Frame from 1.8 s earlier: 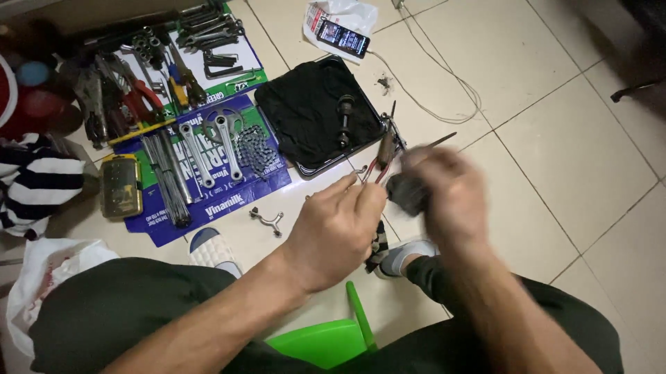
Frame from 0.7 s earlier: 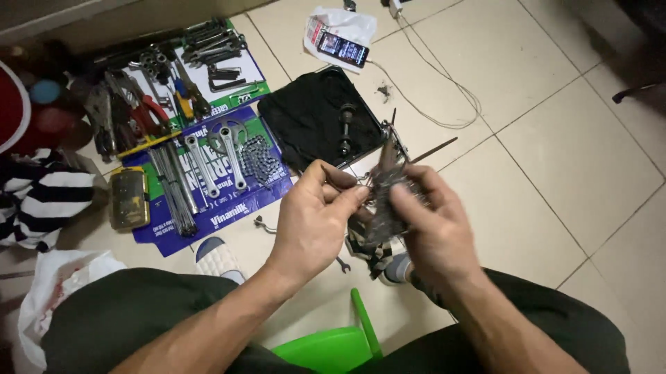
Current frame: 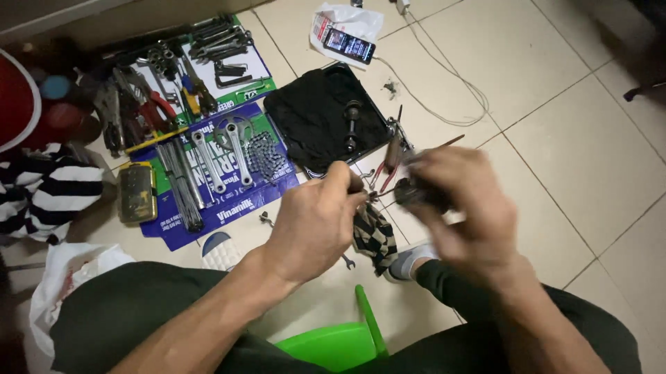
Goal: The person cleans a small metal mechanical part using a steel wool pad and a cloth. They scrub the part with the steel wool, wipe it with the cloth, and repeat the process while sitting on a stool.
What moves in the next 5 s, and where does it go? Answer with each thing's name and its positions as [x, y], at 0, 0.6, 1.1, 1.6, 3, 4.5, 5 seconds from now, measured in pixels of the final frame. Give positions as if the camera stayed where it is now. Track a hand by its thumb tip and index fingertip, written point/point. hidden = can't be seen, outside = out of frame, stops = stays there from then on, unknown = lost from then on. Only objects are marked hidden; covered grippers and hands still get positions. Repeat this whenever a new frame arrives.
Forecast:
steel wool pad: [425, 193] [436, 179] [401, 208] [394, 190] [397, 193] [406, 192] [407, 198]
left hand: [358, 197]/[354, 192] [351, 194]/[349, 190] [370, 201]/[378, 185] [368, 206]/[376, 200] [363, 199]/[375, 198] [361, 194]/[371, 192] [362, 196]/[378, 186]
right hand: [407, 204]/[411, 169] [441, 168]/[441, 143] [396, 198]/[391, 171] [381, 203]/[378, 174] [385, 198]/[381, 171] [387, 200]/[387, 178] [421, 174]/[395, 154]

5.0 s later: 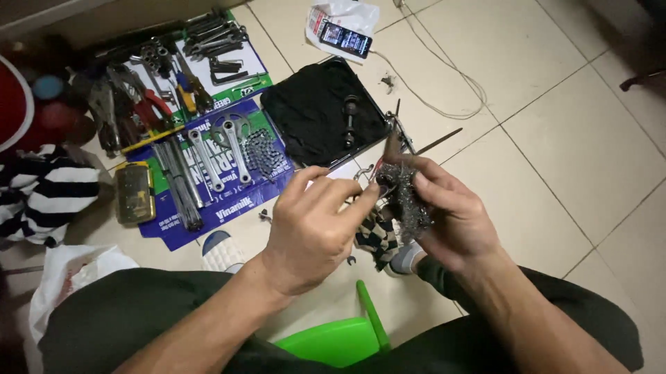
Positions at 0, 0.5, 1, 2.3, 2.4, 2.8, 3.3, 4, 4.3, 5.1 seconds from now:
steel wool pad: [407, 199] [405, 216] [454, 155] [451, 154] [480, 134] [401, 201] [415, 199] [422, 182] [425, 185] [391, 216]
small metal wire spring part: [377, 190] [379, 208] [379, 243] [380, 218] [378, 210] [375, 207] [386, 208] [376, 195] [372, 184] [368, 196]
left hand: [360, 199]/[376, 188] [376, 222]/[384, 206] [375, 254]/[385, 238] [368, 236]/[382, 220] [364, 228]/[372, 210] [372, 218]/[383, 208] [380, 216]/[383, 199] [371, 211]/[376, 197] [366, 203]/[380, 184] [370, 213]/[371, 196]
right hand: [421, 176]/[394, 155] [394, 203]/[393, 176] [460, 125]/[463, 107] [442, 128]/[460, 117] [499, 108]/[505, 93] [391, 184]/[393, 163] [396, 183]/[400, 150] [425, 157]/[415, 137] [411, 195]/[417, 148] [372, 199]/[371, 187]

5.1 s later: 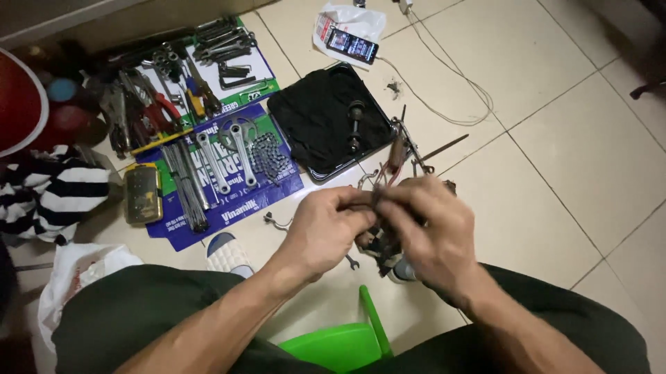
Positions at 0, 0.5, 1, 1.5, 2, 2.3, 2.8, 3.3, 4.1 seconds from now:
steel wool pad: [398, 220] [391, 218] [424, 187] [405, 211] [403, 215] [409, 202] [415, 208] [412, 202] [417, 186]
left hand: [376, 217]/[378, 200] [377, 220]/[381, 204] [376, 218]/[381, 197] [373, 212]/[385, 200] [381, 206]/[383, 191] [377, 202]/[380, 188] [368, 217]/[383, 215] [353, 198]/[366, 195] [357, 199]/[369, 193]
right hand: [379, 202]/[378, 191] [380, 195]/[382, 188] [406, 176]/[419, 149] [405, 209]/[404, 184] [396, 204]/[400, 190] [393, 199]/[390, 168] [394, 203]/[383, 188] [400, 214]/[395, 180] [395, 178]/[409, 157]

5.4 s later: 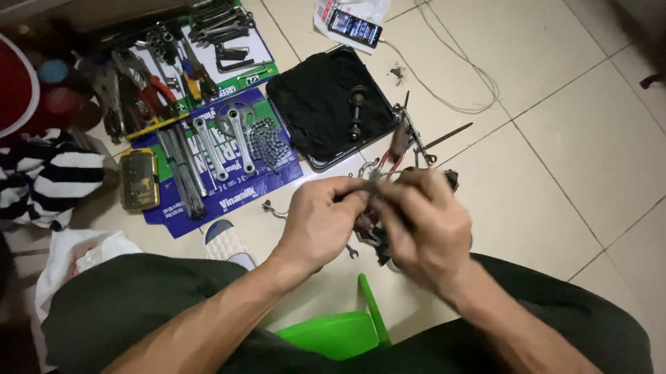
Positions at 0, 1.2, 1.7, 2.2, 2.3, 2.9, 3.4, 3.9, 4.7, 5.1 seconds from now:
steel wool pad: [393, 206] [401, 201] [410, 203] [406, 189] [408, 193] [425, 186] [440, 197] [416, 203] [430, 194] [430, 208]
small metal wire spring part: [370, 189] [374, 198] [376, 191] [378, 200] [377, 200] [391, 190] [382, 193] [390, 213] [394, 199] [384, 188]
left hand: [369, 197]/[379, 193] [376, 200]/[379, 190] [379, 205]/[387, 190] [381, 209]/[392, 195] [384, 209]/[392, 195] [385, 199]/[391, 192] [375, 194]/[380, 178] [388, 214]/[392, 196] [381, 212]/[392, 198] [378, 200]/[385, 180]
right hand: [375, 196]/[377, 187] [385, 217]/[387, 168] [375, 195]/[383, 180] [381, 195]/[399, 153] [383, 196]/[401, 163] [404, 186]/[422, 156] [442, 187]/[438, 150] [389, 211]/[387, 172] [416, 198]/[401, 178] [426, 209]/[408, 172]

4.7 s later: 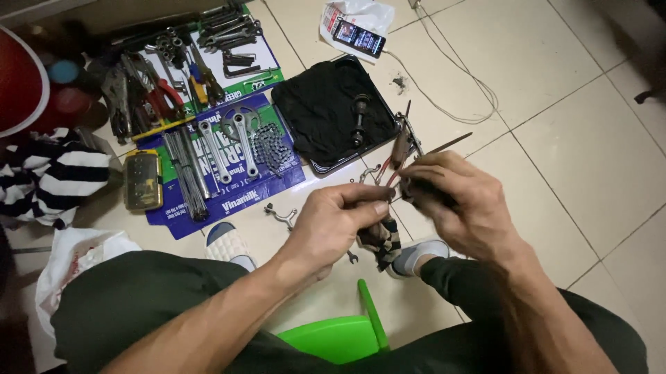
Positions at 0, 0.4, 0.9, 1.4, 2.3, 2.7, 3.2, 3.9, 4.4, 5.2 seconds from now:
steel wool pad: [429, 192] [429, 206] [406, 209] [412, 225] [407, 221] [422, 220] [401, 193] [413, 192] [446, 174] [409, 181]
small metal wire spring part: [393, 197] [384, 186] [387, 194] [378, 183] [381, 182] [391, 190] [377, 189] [378, 188] [381, 185] [373, 177]
left hand: [381, 210]/[391, 196] [379, 198]/[385, 179] [384, 201]/[393, 184] [375, 177]/[384, 180] [371, 177]/[378, 185] [372, 194]/[379, 183] [364, 193]/[367, 189] [363, 194]/[372, 192] [365, 192]/[371, 189] [362, 184]/[367, 182]
right hand: [416, 196]/[402, 177] [425, 207]/[408, 172] [408, 203]/[398, 172] [404, 217]/[392, 191] [398, 199]/[394, 182] [411, 197]/[406, 180] [385, 207]/[390, 163] [392, 203]/[401, 157] [465, 148]/[469, 135] [414, 170]/[417, 143]

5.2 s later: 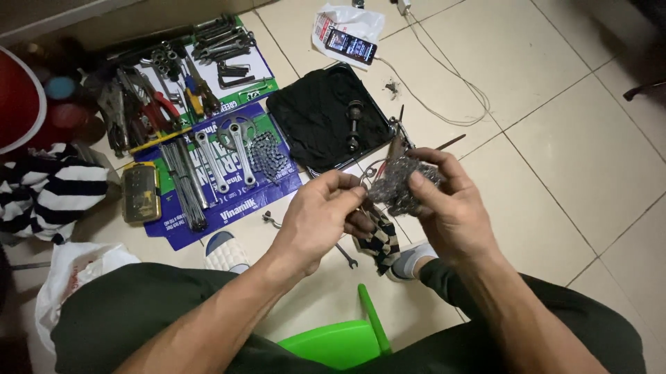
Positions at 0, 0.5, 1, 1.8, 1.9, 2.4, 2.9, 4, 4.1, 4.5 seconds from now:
steel wool pad: [403, 186] [411, 202] [408, 204] [424, 203] [422, 198] [409, 206] [429, 198] [388, 198] [392, 195] [418, 174]
small metal wire spring part: [368, 183] [367, 183] [379, 196] [372, 188] [382, 190] [380, 213] [366, 182] [361, 188] [362, 192] [358, 185]
left hand: [357, 190]/[363, 188] [358, 184]/[367, 184] [373, 197]/[379, 197] [370, 191]/[378, 189] [376, 197]/[383, 191] [374, 202]/[384, 206] [356, 187]/[367, 185] [351, 191]/[362, 202] [353, 195]/[365, 204] [346, 191]/[355, 192]
right hand: [407, 175]/[409, 148] [409, 214]/[401, 169] [381, 201]/[394, 158] [410, 195]/[412, 170] [413, 186]/[420, 166] [393, 193]/[398, 175] [399, 195]/[408, 171] [370, 212]/[369, 172] [371, 204]/[372, 168] [433, 156]/[434, 139]

